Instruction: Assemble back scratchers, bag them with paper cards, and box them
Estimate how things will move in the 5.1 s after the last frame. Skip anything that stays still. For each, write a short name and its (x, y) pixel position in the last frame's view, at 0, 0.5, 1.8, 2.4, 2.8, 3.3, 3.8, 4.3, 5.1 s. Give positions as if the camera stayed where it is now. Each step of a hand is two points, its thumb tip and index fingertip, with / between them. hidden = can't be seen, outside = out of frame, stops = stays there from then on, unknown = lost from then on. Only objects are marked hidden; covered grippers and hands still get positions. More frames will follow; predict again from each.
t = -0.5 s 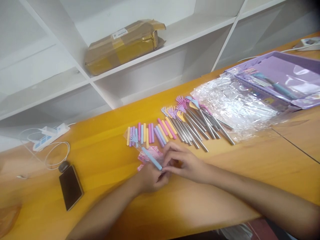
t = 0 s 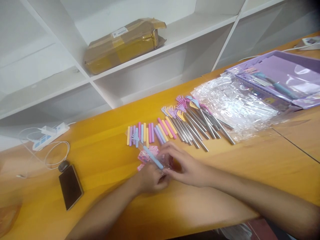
blue-handled back scratcher: (147, 151) (147, 148) (147, 141) (147, 139) (149, 139) (150, 139) (150, 139) (151, 144) (152, 146)
clear plastic bag: (145, 149) (144, 147) (146, 140) (144, 136) (146, 135) (146, 135) (147, 135) (147, 139) (147, 140)
left hand: (168, 177)/(167, 181) (165, 172)/(166, 179) (149, 151)/(157, 150) (158, 155)/(158, 149) (156, 155)/(162, 150) (166, 166)/(166, 149) (166, 162)/(167, 154) (167, 165)/(168, 151) (166, 162)/(170, 160)
right hand: (164, 171)/(159, 160) (168, 180)/(163, 167) (169, 172)/(161, 170) (165, 173)/(166, 173) (164, 164)/(166, 164) (164, 161)/(167, 160) (163, 161)/(167, 155) (164, 166)/(166, 168) (166, 163)/(177, 170)

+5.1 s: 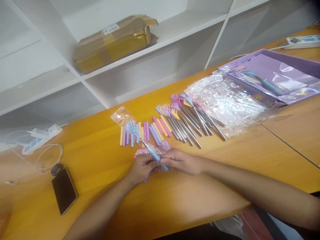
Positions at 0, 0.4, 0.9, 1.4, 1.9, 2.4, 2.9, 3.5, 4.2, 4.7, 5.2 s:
blue-handled back scratcher: (146, 145) (148, 144) (136, 142) (129, 141) (127, 140) (130, 139) (130, 139) (147, 145) (160, 155) (163, 178) (164, 181)
clear plastic bag: (142, 139) (143, 138) (133, 139) (126, 138) (124, 137) (128, 136) (128, 136) (144, 140) (160, 151) (162, 175) (163, 179)
pink paper card: hidden hidden hidden hidden hidden (153, 153) (152, 149) (161, 144) (161, 141) (157, 160) (157, 163)
left hand: (161, 161)/(165, 158) (160, 160)/(165, 158) (148, 154)/(149, 152) (140, 153)/(140, 151) (139, 152)/(138, 149) (141, 150)/(140, 149) (141, 151)/(140, 152) (154, 162)/(157, 162) (157, 164)/(159, 164) (141, 147)/(138, 138) (143, 150)/(140, 140)
right hand: (161, 163)/(172, 169) (163, 160)/(172, 169) (169, 148)/(170, 155) (156, 163)/(155, 151) (149, 163)/(151, 148) (152, 157)/(152, 146) (158, 154)/(156, 145) (163, 140)/(161, 135) (165, 142)/(162, 145) (159, 160)/(160, 162) (159, 164)/(160, 166)

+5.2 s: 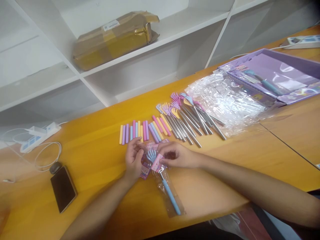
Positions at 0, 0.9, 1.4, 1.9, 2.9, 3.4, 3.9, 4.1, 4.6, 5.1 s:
blue-handled back scratcher: (163, 180) (163, 178) (161, 181) (164, 194) (168, 195) stops
clear plastic bag: (162, 177) (162, 176) (160, 178) (162, 187) (166, 189) stops
pink paper card: (157, 162) (157, 161) (157, 163) (160, 174) (156, 150) (157, 145) (155, 146) (155, 146) (155, 147) (154, 151)
left hand: (142, 148)/(140, 139) (142, 146)/(145, 146) (143, 143)/(143, 144) (140, 143)/(139, 144) (148, 150)/(154, 148) (147, 152)/(153, 146) (146, 152)/(153, 145) (146, 152)/(155, 145) (147, 154)/(156, 145) (147, 154)/(155, 143)
right hand: (159, 162)/(160, 165) (159, 161)/(159, 163) (159, 163)/(159, 165) (163, 174)/(163, 177) (161, 151)/(158, 149) (162, 144)/(162, 143) (162, 146)/(160, 145) (163, 146)/(157, 144) (163, 149)/(157, 149) (163, 150)/(156, 147)

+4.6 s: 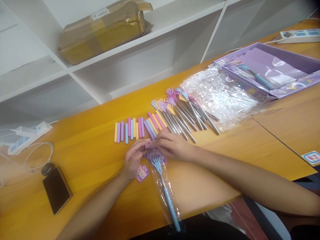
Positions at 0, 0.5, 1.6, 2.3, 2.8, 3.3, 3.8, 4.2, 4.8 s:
blue-handled back scratcher: (166, 191) (165, 191) (167, 194) (165, 189) (157, 191) (156, 192) (155, 192) (154, 196) (154, 191)
clear plastic bag: (164, 185) (164, 186) (166, 188) (164, 184) (157, 186) (155, 187) (155, 188) (154, 191) (154, 186)
pink paper card: (150, 145) (149, 148) (152, 145) (153, 145) (155, 146) (156, 145) (157, 148) (156, 152) (154, 147)
left hand: (142, 151)/(151, 143) (142, 152)/(150, 140) (149, 154)/(155, 149) (153, 151)/(154, 144) (151, 152)/(150, 145) (151, 153)/(153, 145) (150, 153)/(151, 147) (152, 153)/(147, 154) (149, 149)/(147, 149)
right hand: (158, 146)/(152, 146) (158, 147)/(151, 145) (156, 145)/(152, 141) (158, 146)/(154, 144) (157, 154)/(154, 147) (155, 150)/(160, 151) (153, 152)/(158, 145) (152, 155)/(152, 150) (154, 152)/(162, 157)

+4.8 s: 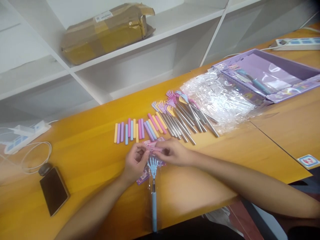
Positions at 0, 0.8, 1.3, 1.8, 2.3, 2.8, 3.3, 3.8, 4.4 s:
blue-handled back scratcher: (154, 192) (158, 193) (152, 184) (278, 45) (255, 78) stops
clear plastic bag: (154, 187) (157, 188) (151, 180) (294, 26) (250, 75) (253, 76) stops
pink paper card: (154, 148) (153, 152) (141, 146) outside (232, 63) (236, 62) stops
left hand: (149, 150)/(147, 150) (147, 152)/(144, 149) (138, 145)/(135, 144) (135, 145)/(141, 144) (137, 145)/(142, 147) (139, 146)/(143, 149) (141, 146)/(145, 152) (144, 149)/(146, 153) (125, 137)/(125, 131)
right hand: (154, 153)/(162, 158) (162, 155)/(164, 158) (152, 188)/(156, 181) (244, 77)/(249, 71) (256, 75)/(260, 79) (210, 105)/(203, 107) (199, 112)/(198, 114) (194, 116)/(197, 117) (192, 113)/(196, 120)

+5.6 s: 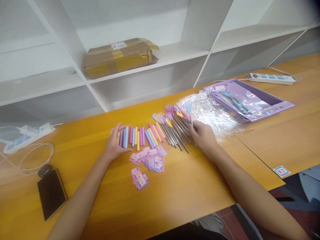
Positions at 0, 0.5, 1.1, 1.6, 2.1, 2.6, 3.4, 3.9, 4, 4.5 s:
metal rod with blue claw: (191, 122) (177, 133) (180, 139) (178, 141) (180, 143) (176, 146) (171, 149) (170, 150) stops
blue handle grip: (126, 137) (150, 159) (150, 160) (152, 162) (153, 164) (151, 165) stops
left hand: (132, 149)/(123, 122) (152, 161)/(158, 155) (153, 161)/(160, 161) (155, 162)/(161, 157) (156, 164)/(160, 159) (152, 164)/(155, 161) (149, 161)/(152, 165) stops
right hand: (188, 124)/(195, 132) (175, 130)/(173, 140) (175, 137)/(173, 145) (173, 140)/(171, 147) (209, 118)/(193, 119) (195, 124)/(189, 132) (183, 130)/(184, 140) (179, 134)/(182, 143) (179, 135)/(181, 143) (174, 140)/(177, 146)

